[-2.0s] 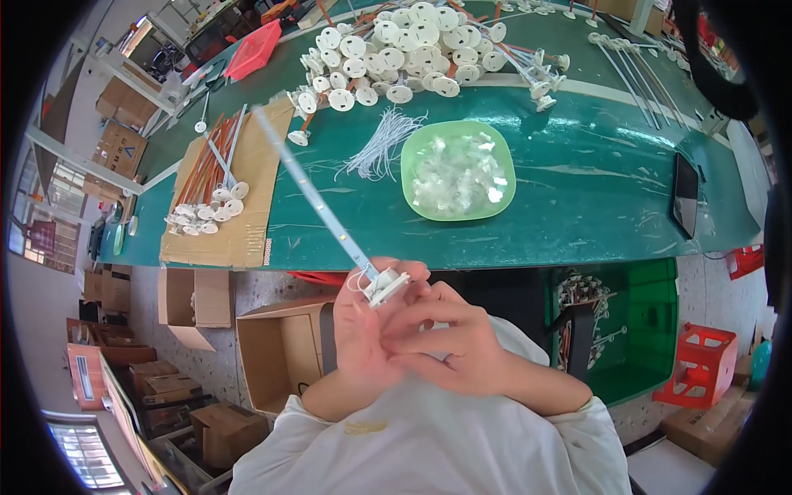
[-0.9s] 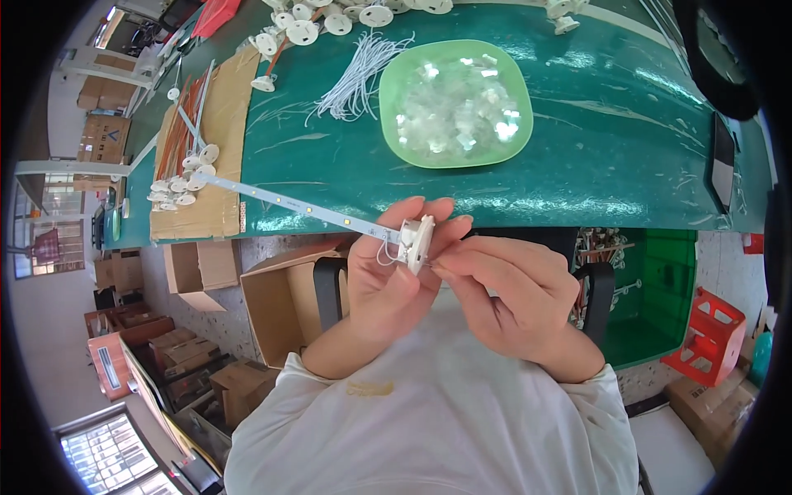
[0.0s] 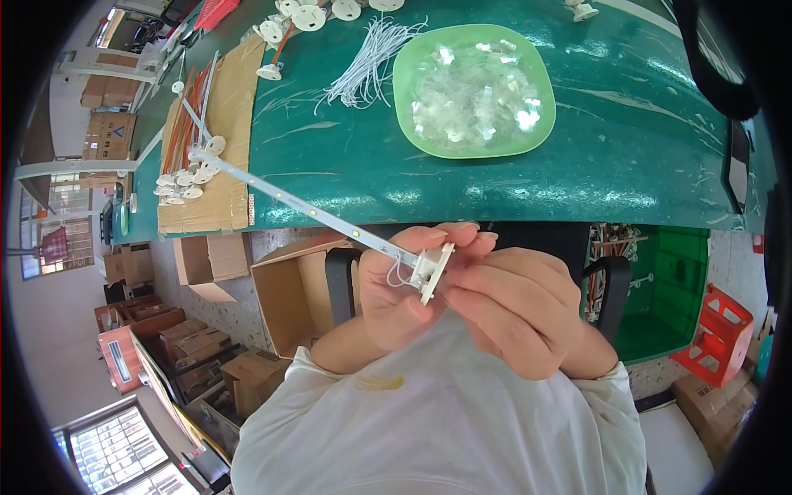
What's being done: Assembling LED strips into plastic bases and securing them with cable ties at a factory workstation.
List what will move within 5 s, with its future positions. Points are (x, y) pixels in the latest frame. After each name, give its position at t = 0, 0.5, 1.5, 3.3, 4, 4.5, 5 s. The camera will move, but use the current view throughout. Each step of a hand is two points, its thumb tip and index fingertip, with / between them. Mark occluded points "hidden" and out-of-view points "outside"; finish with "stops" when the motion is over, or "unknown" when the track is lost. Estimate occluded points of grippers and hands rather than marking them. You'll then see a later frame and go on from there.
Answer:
LED strip with round white base: (328, 219) (341, 207) hidden hidden hidden hidden hidden
LED strip with round white base: hidden hidden hidden (571, 148) (538, 184) (655, 216) (667, 148)
left hand: (412, 327)/(434, 236) (413, 319)/(440, 228) (192, 159)/(182, 168) (551, 323)/(574, 233) (523, 347)/(548, 272) (552, 310)/(586, 261) (597, 196)/(604, 158)
right hand: (460, 282)/(465, 282) (457, 275)/(477, 262) (625, 144)/(630, 140) (556, 285)/(595, 283) (549, 323)/(565, 325) (618, 273)/(631, 254) (618, 170)/(620, 155)

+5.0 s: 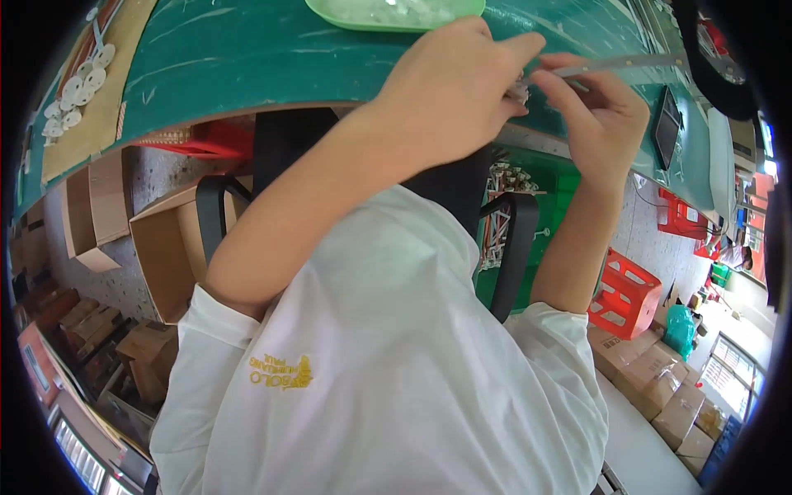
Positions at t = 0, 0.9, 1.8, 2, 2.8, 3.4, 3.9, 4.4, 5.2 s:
LED strip with round white base: (606, 63) (534, 64) (639, 107) (639, 140) (647, 185) (652, 205) (652, 169) (663, 237) (644, 273)
left hand: (519, 98)/(531, 61) (526, 99)/(512, 67) (526, 190)/(529, 136) (533, 252)/(545, 188) (517, 291)/(538, 228) (522, 301)/(539, 229) (532, 264)/(547, 195) (530, 273)/(535, 193) (518, 301)/(536, 231)
right hand: (546, 77)/(549, 63) (547, 81)/(555, 81) (575, 136)/(578, 125) (577, 181)/(585, 169) (579, 233)/(576, 199) (576, 255)/(582, 223) (583, 214)/(580, 182) (583, 252)/(591, 217) (569, 276)/(585, 246)

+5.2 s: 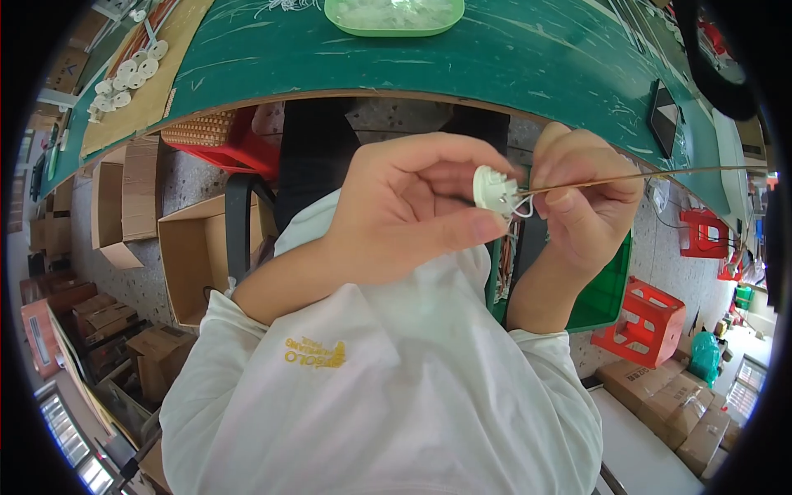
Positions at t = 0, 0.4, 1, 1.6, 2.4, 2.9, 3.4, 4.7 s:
LED strip with round white base: (625, 178) (579, 197) (574, 213) (575, 208) (577, 207) (581, 195) (525, 149) (533, 192)
left hand: (499, 219)/(508, 155) (470, 236)/(504, 229) (474, 263)/(502, 259) (467, 246)/(501, 241) (471, 253)/(505, 241) (469, 243)/(503, 233) (481, 246)/(496, 236) (487, 287)/(498, 266)
right hand: (550, 197)/(559, 164) (522, 223)/(528, 223) (514, 252)/(518, 253) (514, 242)/(516, 237) (518, 241)/(518, 239) (527, 232)/(527, 226) (514, 211)/(512, 206) (498, 251)/(499, 243)

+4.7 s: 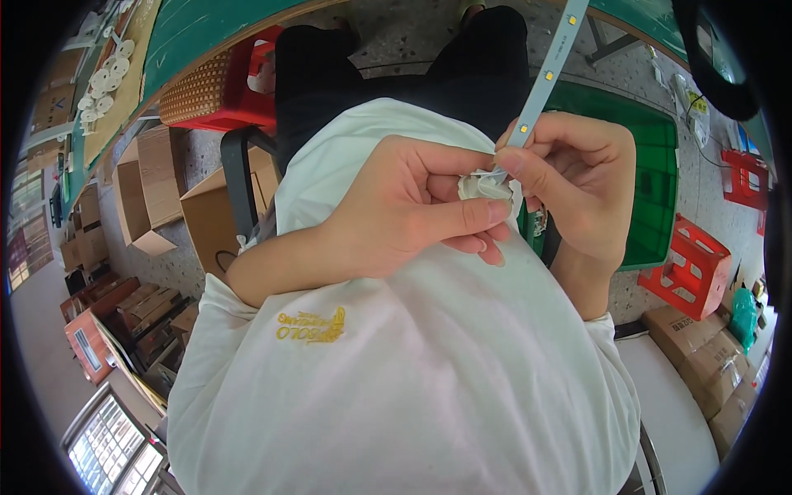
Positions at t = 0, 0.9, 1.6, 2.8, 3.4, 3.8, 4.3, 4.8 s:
LED strip with round white base: (549, 74) (536, 43) outside outside outside (550, 6) (534, 9) (541, 27)
left hand: (503, 208)/(519, 181) (492, 175)/(510, 147) (484, 130)/(492, 90) (491, 148)/(507, 117) (491, 148)/(505, 112) (488, 155)/(504, 120) (502, 170)/(517, 139) (496, 169)/(511, 133)
right hand: (513, 157)/(513, 147) (508, 109)/(503, 94) (555, 70)/(537, 46) (512, 89)/(508, 82) (517, 92)/(512, 86) (516, 96)/(512, 92) (512, 115)/(514, 111) (517, 118)/(516, 108)

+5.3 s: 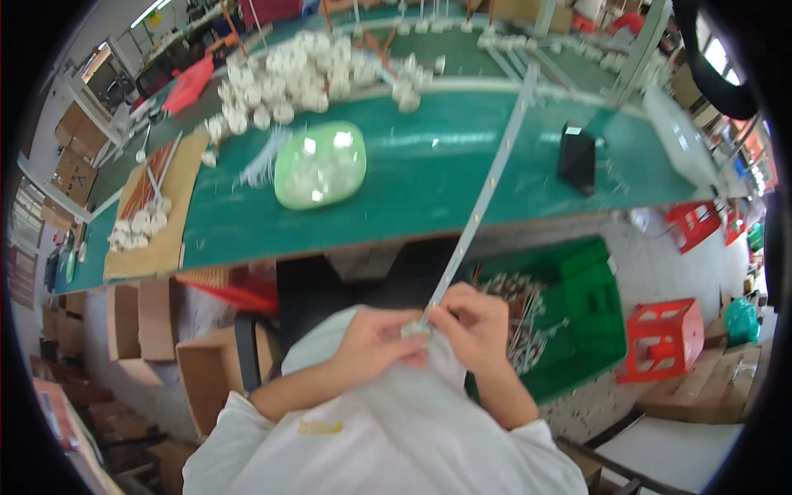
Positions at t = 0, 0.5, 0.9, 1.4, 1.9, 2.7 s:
LED strip with round white base: (483, 204) (493, 164) (487, 39) (491, 63) (504, 79) (505, 74)
left hand: (425, 340)/(436, 320) (378, 248)/(386, 236) (261, 251)/(252, 224) (253, 233)/(245, 225) (255, 245)/(246, 235) (252, 248)/(243, 241)
right hand: (436, 315)/(443, 312) (458, 193)/(461, 129) (505, 45)/(501, 41) (493, 63)/(483, 53) (511, 79)/(501, 69) (494, 58)/(487, 55)

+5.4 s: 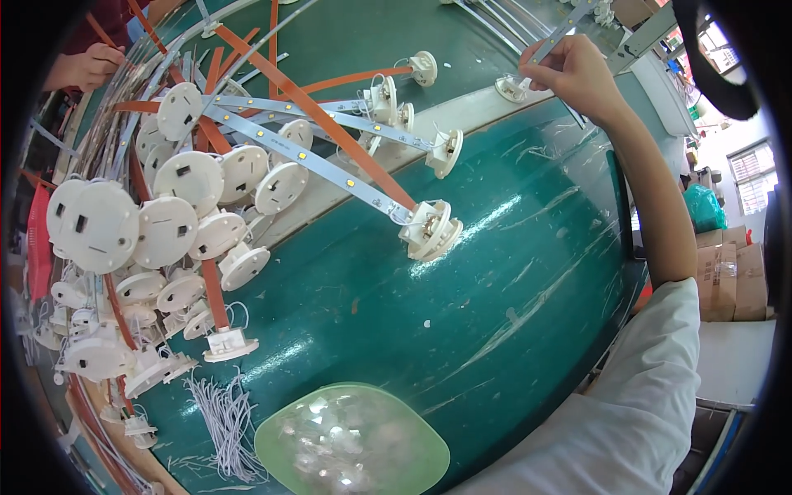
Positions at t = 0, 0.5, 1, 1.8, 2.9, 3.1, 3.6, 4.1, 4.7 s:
LED strip with round white base: (554, 37) (559, 25) (533, 98) (545, 55) (545, 55) (545, 55) (545, 55) (545, 55) hidden
right hand: (529, 68)/(530, 67) (525, 67)/(524, 65) (497, 29)/(481, 13) outside unknown

